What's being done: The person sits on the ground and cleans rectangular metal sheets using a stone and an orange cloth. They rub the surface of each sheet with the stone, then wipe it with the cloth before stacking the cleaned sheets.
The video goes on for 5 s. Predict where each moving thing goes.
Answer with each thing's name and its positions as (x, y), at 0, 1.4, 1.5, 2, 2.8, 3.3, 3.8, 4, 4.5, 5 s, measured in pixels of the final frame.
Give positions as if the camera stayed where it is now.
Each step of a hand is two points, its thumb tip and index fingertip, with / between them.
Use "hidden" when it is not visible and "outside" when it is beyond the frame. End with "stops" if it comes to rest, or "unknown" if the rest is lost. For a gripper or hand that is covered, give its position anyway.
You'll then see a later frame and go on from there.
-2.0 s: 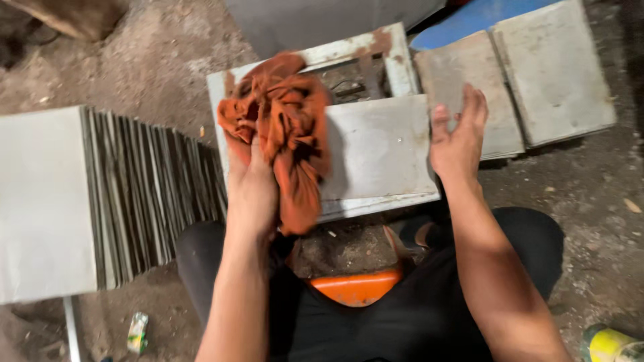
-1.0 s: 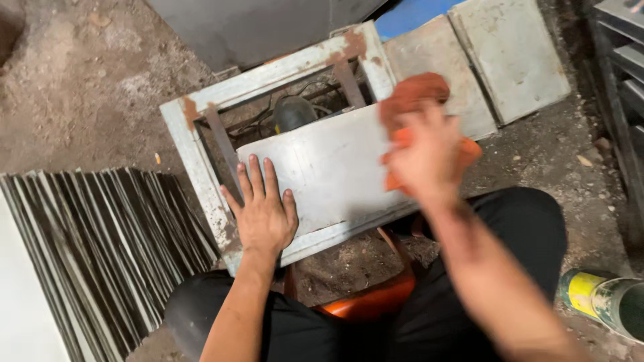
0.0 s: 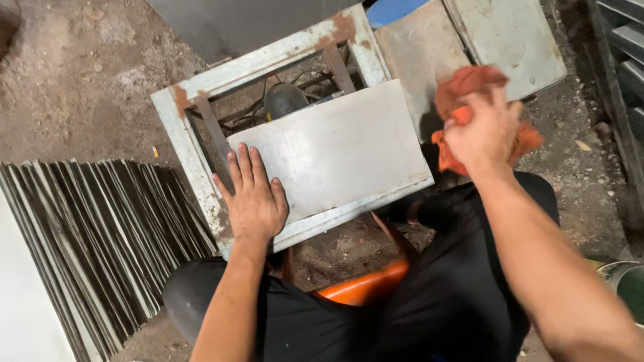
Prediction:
orange cloth: (478, 111) (415, 98) (355, 131) (380, 127) (294, 112) (144, 216) (131, 192) (229, 139) (306, 155) (320, 160)
rectangular metal sheet: (327, 156) (317, 166) (317, 166) (331, 153) (342, 151) (350, 143) (329, 154) (333, 152) (342, 157) (341, 159)
left hand: (275, 180)/(251, 150) (292, 158)/(266, 128) (307, 162)/(279, 113) (368, 151)/(371, 131) (294, 136)/(292, 121) (125, 227)/(114, 219) (134, 197)/(113, 184) (234, 149)/(212, 124) (314, 178)/(310, 160) (327, 179)/(319, 164)
right hand: (439, 128)/(451, 105) (407, 79)/(413, 46) (351, 120)/(352, 85) (393, 131)/(414, 106) (400, 126)/(418, 111) (419, 89)/(428, 76) (436, 180)/(402, 176) (406, 122)/(427, 97) (403, 124)/(423, 121) (402, 125)/(417, 123)

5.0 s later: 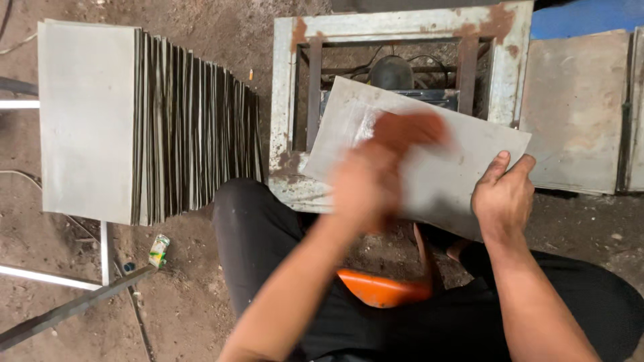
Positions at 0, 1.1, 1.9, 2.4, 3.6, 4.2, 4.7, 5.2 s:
orange cloth: (397, 149) (350, 83) (323, 123) (364, 127) (500, 160) (485, 116) (480, 121) (447, 155)
rectangular metal sheet: (418, 158) (419, 164) (391, 149) (398, 153) (380, 151) (385, 153) (392, 153) (355, 144)
left hand: (395, 171)/(394, 152) (358, 101)/(360, 85) (342, 136)/(324, 118) (326, 179)/(326, 135) (338, 208)/(315, 131) (340, 209)/(318, 133) (334, 198)/(306, 133) (276, 136)/(256, 132)
right hand: (502, 154)/(519, 159) (500, 157)/(511, 166) (486, 115)/(534, 118) (340, 162)/(342, 107) (468, 171)/(498, 150) (459, 120)/(482, 89) (454, 149)/(492, 111) (439, 142)/(476, 110)

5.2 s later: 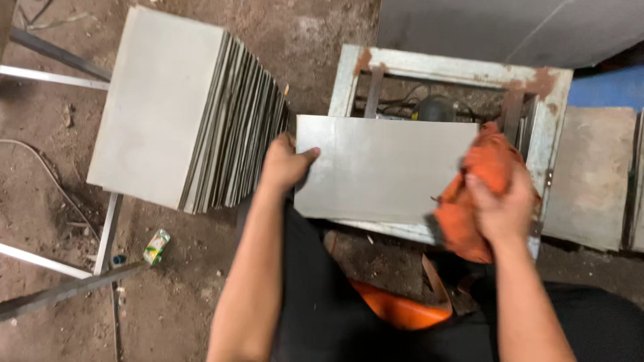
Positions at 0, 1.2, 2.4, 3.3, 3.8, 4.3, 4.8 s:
orange cloth: (478, 191) (496, 182) (400, 179) (395, 178) (391, 178) (395, 153) (421, 130)
rectangular metal sheet: (387, 169) (153, 105) stops
rectangular metal sheet: outside outside outside outside outside (621, 175) (473, 179)
left hand: (322, 148)/(301, 141) (83, 172)/(67, 182) (400, 199)/(396, 154) unknown
right hand: (473, 178)/(509, 154) (499, 173)/(521, 150) (638, 246)/(638, 248) outside outside outside (548, 207)/(549, 223)

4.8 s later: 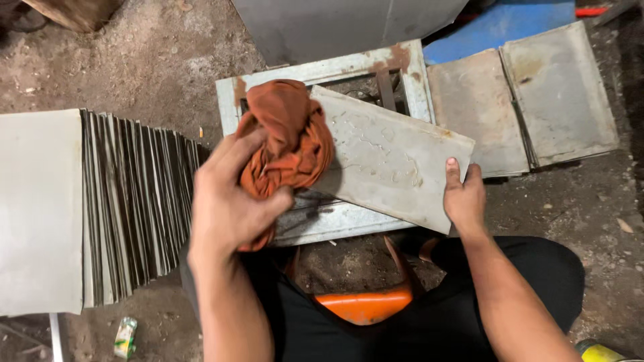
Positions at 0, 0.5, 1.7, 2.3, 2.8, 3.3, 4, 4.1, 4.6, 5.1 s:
orange cloth: (285, 146) (432, 163) (418, 190) (412, 173) (434, 140) (428, 153) (330, 176) (281, 163) (389, 158) (419, 144)
rectangular metal sheet: (382, 159) (369, 158) (376, 158) (377, 158) (376, 162) (372, 162) (379, 162) (373, 163) (348, 195) (348, 192)
left hand: (286, 183)/(271, 120) (445, 198)/(454, 148) (399, 200)/(413, 187) (409, 186)/(420, 171) (416, 151)/(426, 126) (408, 173)/(410, 154) (308, 177)/(317, 165) (271, 168)/(247, 148) (342, 231)/(301, 178) (344, 255)/(300, 187)
right hand: (454, 159)/(463, 171) (442, 166)/(452, 154) (442, 161)/(457, 163) (440, 161)/(452, 162) (444, 162)/(453, 161) (436, 171)/(436, 173) (445, 160)/(452, 165) (441, 157)/(447, 162) (372, 168)/(407, 113) (413, 148)/(429, 119)

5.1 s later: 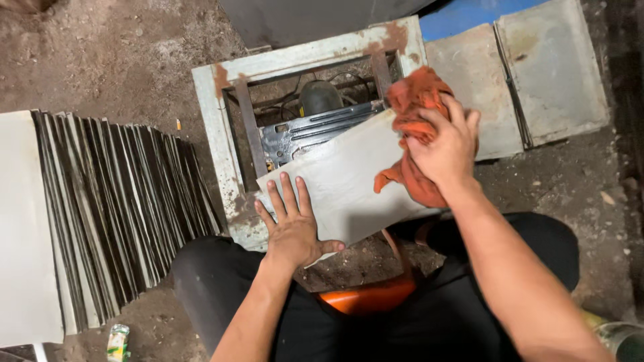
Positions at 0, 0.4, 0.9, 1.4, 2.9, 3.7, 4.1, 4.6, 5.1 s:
orange cloth: (418, 131) (401, 123) (418, 128) (433, 154) (288, 168) (250, 173) (164, 175) (353, 131) (319, 142)
rectangular metal sheet: (347, 186) (346, 186) (342, 181) (346, 180) (359, 163) (380, 125) (350, 156) (363, 149) (367, 153)
left hand: (344, 250)/(293, 182) (346, 250)/(293, 183) (346, 248)/(292, 181) (342, 243)/(294, 173) (296, 182)/(250, 148) (228, 174)/(207, 152) (138, 190)/(129, 162) (373, 159)/(360, 136) (336, 151)/(329, 140)
right hand: (412, 135)/(429, 104) (390, 133)/(400, 104) (392, 143)/(412, 115) (425, 165)/(436, 138) (393, 161)/(381, 85) (443, 110)/(450, 78) (382, 217)/(387, 198) (430, 140)/(465, 132) (427, 142)/(454, 129)

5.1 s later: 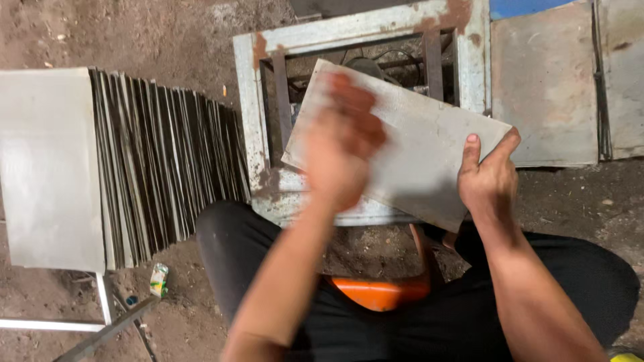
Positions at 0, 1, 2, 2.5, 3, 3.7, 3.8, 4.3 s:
orange cloth: (350, 126) (310, 114) (322, 97) (408, 166) (459, 145) (381, 150) (422, 168) (468, 139)
rectangular metal sheet: (399, 144) (403, 149) (401, 154) (394, 155) (388, 154) (380, 161) stops
left hand: (366, 138)/(362, 125) (334, 103)/(298, 79) (319, 104)/(311, 82) (398, 183)/(395, 161) (441, 180)/(444, 146) (365, 178)/(333, 116) (358, 215)/(334, 138) (346, 214)/(325, 146)
right hand: (474, 138)/(511, 128) (469, 138)/(503, 123) (477, 137)/(502, 122) (480, 132)/(510, 113) (455, 150)/(471, 124) (476, 120)/(509, 81) (380, 188)/(417, 104) (449, 111)/(465, 87)

